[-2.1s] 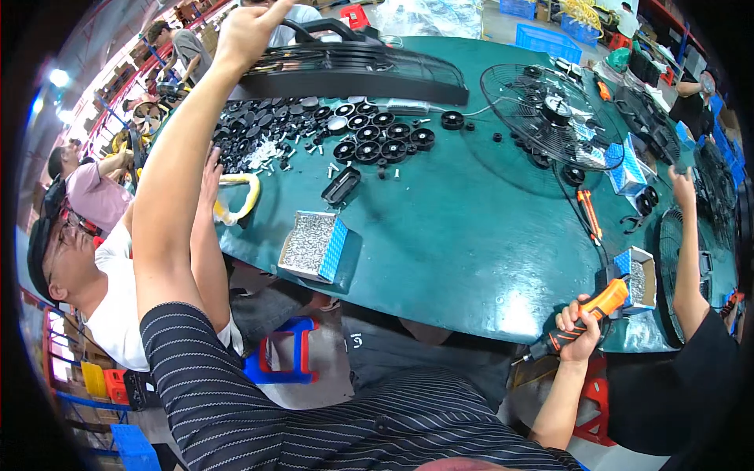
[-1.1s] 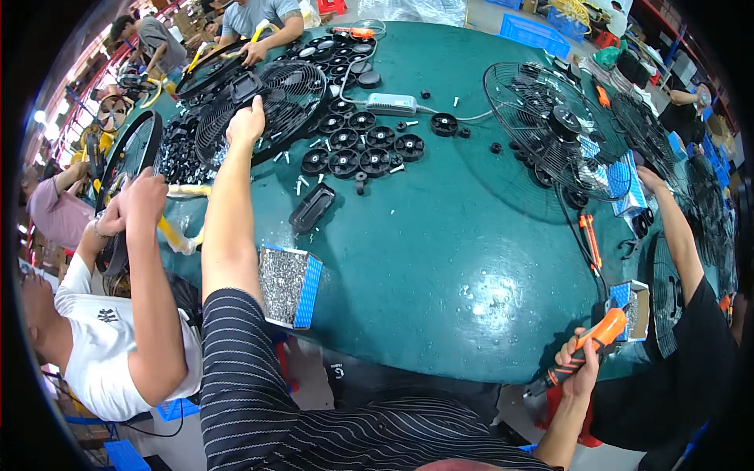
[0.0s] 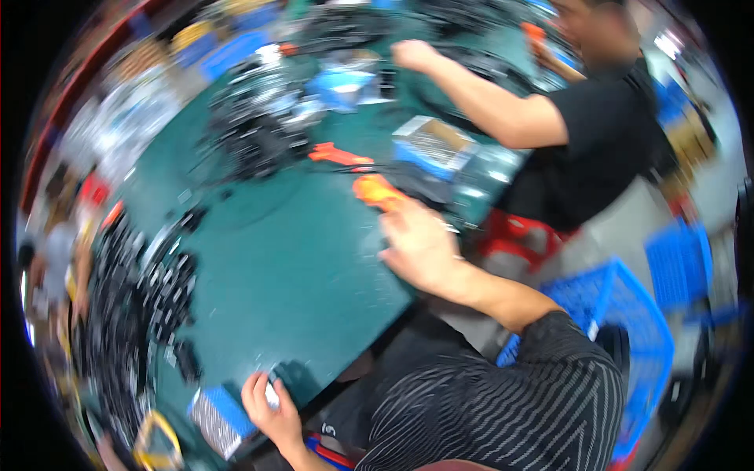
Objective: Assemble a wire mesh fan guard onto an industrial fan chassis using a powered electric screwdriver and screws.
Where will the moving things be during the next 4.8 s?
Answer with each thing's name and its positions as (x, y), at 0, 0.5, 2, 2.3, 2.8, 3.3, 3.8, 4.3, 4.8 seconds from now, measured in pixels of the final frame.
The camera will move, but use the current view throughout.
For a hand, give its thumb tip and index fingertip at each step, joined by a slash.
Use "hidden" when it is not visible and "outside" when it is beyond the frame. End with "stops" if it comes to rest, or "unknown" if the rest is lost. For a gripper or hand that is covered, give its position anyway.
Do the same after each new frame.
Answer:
black fan rim ring: hidden (598, 360) hidden (216, 238) (313, 315) (323, 328) (330, 322) (312, 327) (258, 309)
left hand: (273, 385)/(263, 377) (274, 359)/(271, 369) (277, 370)/(262, 362) (251, 447)/(221, 405) (317, 422)/(279, 420) (282, 447)/(279, 435) (295, 436)/(270, 427) (290, 443)/(245, 428) (239, 439)/(180, 389)
right hand: (388, 253)/(392, 226) (643, 264)/(647, 276) (671, 120)/(689, 111) (391, 336)/(402, 340) (413, 383)/(397, 368) (451, 257)/(443, 280) (428, 325)/(416, 319) (429, 329)/(419, 323) (422, 306)/(403, 316)

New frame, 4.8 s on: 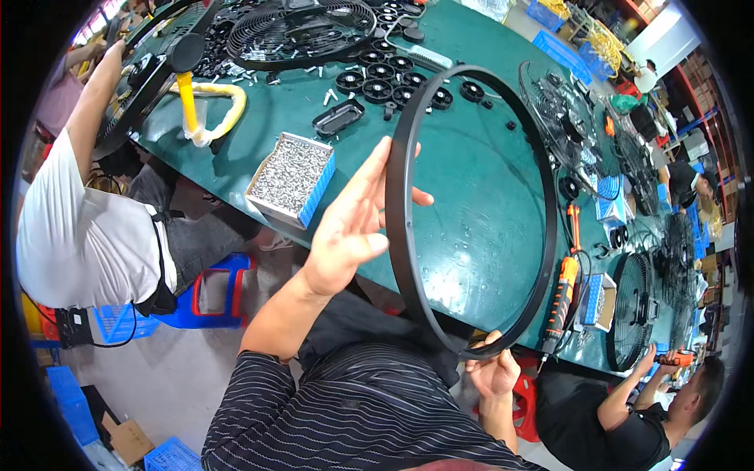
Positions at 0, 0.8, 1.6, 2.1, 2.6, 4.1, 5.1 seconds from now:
black fan rim ring: (474, 212) (487, 217) (446, 228) (453, 240) (472, 221) (461, 226) (461, 226)
black wire fan guard with handle: (558, 118) (558, 118) (558, 118) (558, 118) (558, 118) (573, 123) (518, 149)
left hand: (397, 247)/(389, 138) (401, 337)/(373, 202) (358, 215)/(357, 150) (359, 214)/(359, 162) (401, 320)/(359, 225) (366, 245)/(363, 203) (427, 380)/(484, 213)
right hand: (508, 353)/(489, 340) (483, 360)/(470, 343) (472, 359)/(450, 342) (460, 350)/(447, 347) (508, 351)/(493, 346) (580, 165)/(589, 164) (619, 286)/(625, 269)

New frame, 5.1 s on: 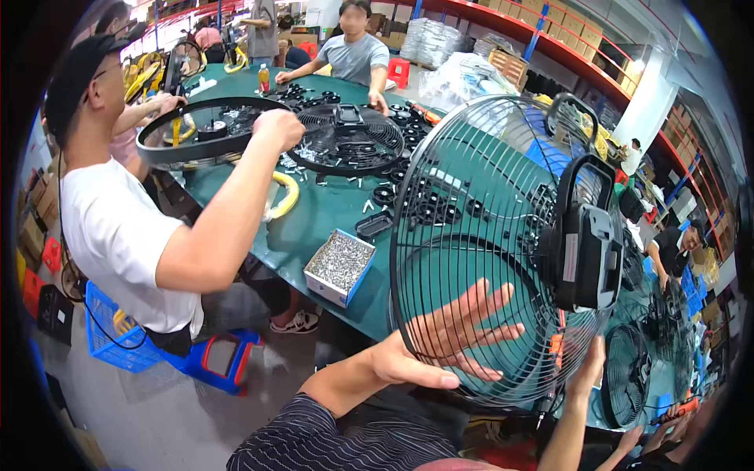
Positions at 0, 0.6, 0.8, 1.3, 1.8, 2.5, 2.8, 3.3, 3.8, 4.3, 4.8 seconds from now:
black fan rim ring: (477, 316) (477, 316) (477, 316) (477, 316) (459, 319) (456, 314) (455, 314) (464, 328) (458, 326) (464, 323) (443, 314)
black wire fan guard with handle: (507, 250) (492, 262) (491, 266) (466, 281) (431, 266) (432, 267) (438, 272) (465, 303) (470, 316) (457, 319) (428, 308)
left hand: (453, 391)/(485, 278) (419, 371)/(462, 292) (422, 365)/(455, 293) (396, 315)/(385, 282) (389, 317)/(390, 291) (388, 319)/(389, 294) (386, 322)/(387, 296) (387, 308)/(388, 280) (404, 294)/(391, 266) (360, 269)/(359, 252) (325, 238)/(319, 227)
right hand: (595, 338)/(601, 327) (542, 349)/(559, 270) (535, 341)/(544, 268) (521, 331)/(526, 275) (504, 341)/(502, 285) (504, 337)/(503, 281) (501, 343)/(505, 282) (562, 354)/(564, 346) (546, 357)/(547, 345) (510, 372)/(543, 355) (476, 403)/(524, 361)

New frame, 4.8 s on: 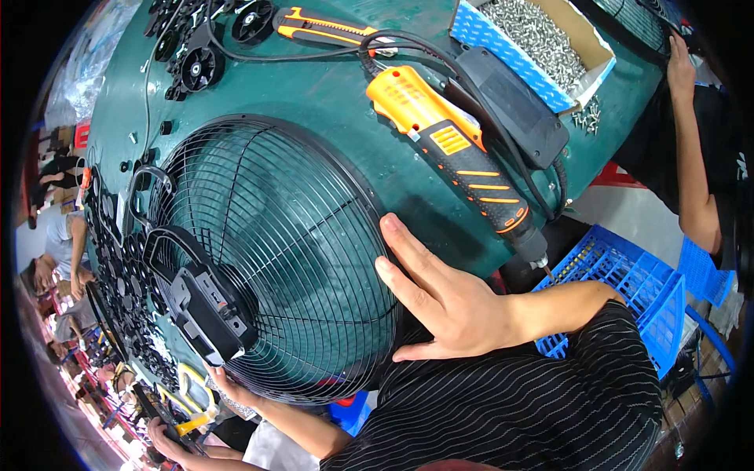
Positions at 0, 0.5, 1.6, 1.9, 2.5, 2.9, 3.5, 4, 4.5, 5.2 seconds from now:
orange and black electric screwdriver: (454, 155) (454, 155) (454, 155) (438, 137) (554, 148) (628, 420) outside outside outside (393, 224)
black wire fan guard with handle: (271, 263) (268, 266) (256, 270) stops
small silver screw: hidden hidden hidden hidden hidden hidden (337, 424) (335, 406) (337, 374) hidden
left hand: (212, 370)/(205, 357) (210, 378)/(209, 367) (212, 380)/(190, 362) (227, 389)/(220, 385) (230, 374)/(228, 377) (218, 377)/(204, 369) (328, 421)/(315, 419) (326, 408)/(319, 395) (330, 375)/(321, 374) (350, 203)/(373, 180)
right hand: (408, 356)/(378, 260) (417, 361)/(390, 273) (432, 290)/(438, 222) (469, 179)/(468, 105) (526, 172)/(530, 102) (600, 409)/(632, 294) unknown

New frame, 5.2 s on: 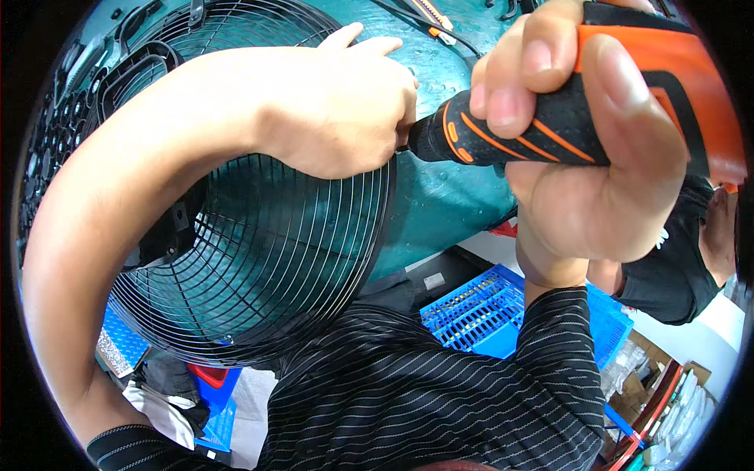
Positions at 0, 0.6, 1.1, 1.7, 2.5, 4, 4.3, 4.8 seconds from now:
orange and black electric screwdriver: (577, 112) (569, 79) (560, 98) (560, 105) (626, 123) (615, 237) (618, 300) (584, 323)
small silver screw: hidden hidden hidden hidden hidden (388, 148) (438, 121) hidden
left hand: (376, 127)/(391, 123) (367, 131)/(372, 132) (363, 129)/(374, 121) (365, 130)/(381, 127) (368, 136)/(378, 141) (372, 148)/(383, 125) (379, 145)/(375, 126) (358, 143)/(353, 116)
right hand: (649, 145)/(627, 20) (536, 107)/(540, 25) (397, 104)/(421, 0) (400, 112)/outside (716, 207)/(505, 2) (644, 302)/(646, 173) (609, 336)/(612, 243) (531, 319)/(571, 275)

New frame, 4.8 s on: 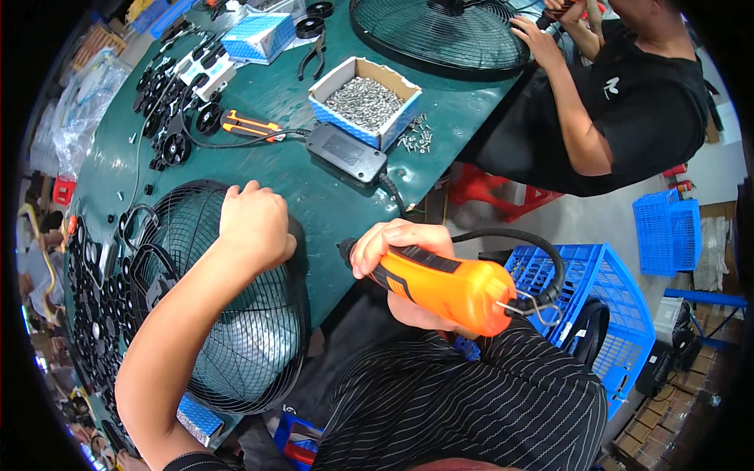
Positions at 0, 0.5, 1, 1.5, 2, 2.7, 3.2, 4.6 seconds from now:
orange and black electric screwdriver: (426, 277) (512, 236) (436, 196) (394, 220) (372, 225) (367, 222) (368, 221) (371, 214)
small black plastic cover: (149, 361) (149, 361) (149, 361) (149, 361) (149, 361) (147, 355) (148, 348) (172, 378)
left hand: (274, 239)/(265, 224) (329, 295)/(325, 288) (142, 395)/(137, 393) (179, 376)/(168, 372) (181, 375)/(173, 375) (153, 359)/(152, 352) (162, 355)/(159, 352) (155, 396)/(157, 388)
right hand: (388, 298)/(392, 242) (602, 275)/(498, 195) (521, 168)/(412, 152) (484, 197)/(360, 166) (451, 185)/(333, 179) (429, 174)/(328, 185) (431, 171)/(330, 184) (433, 153)/(330, 174)

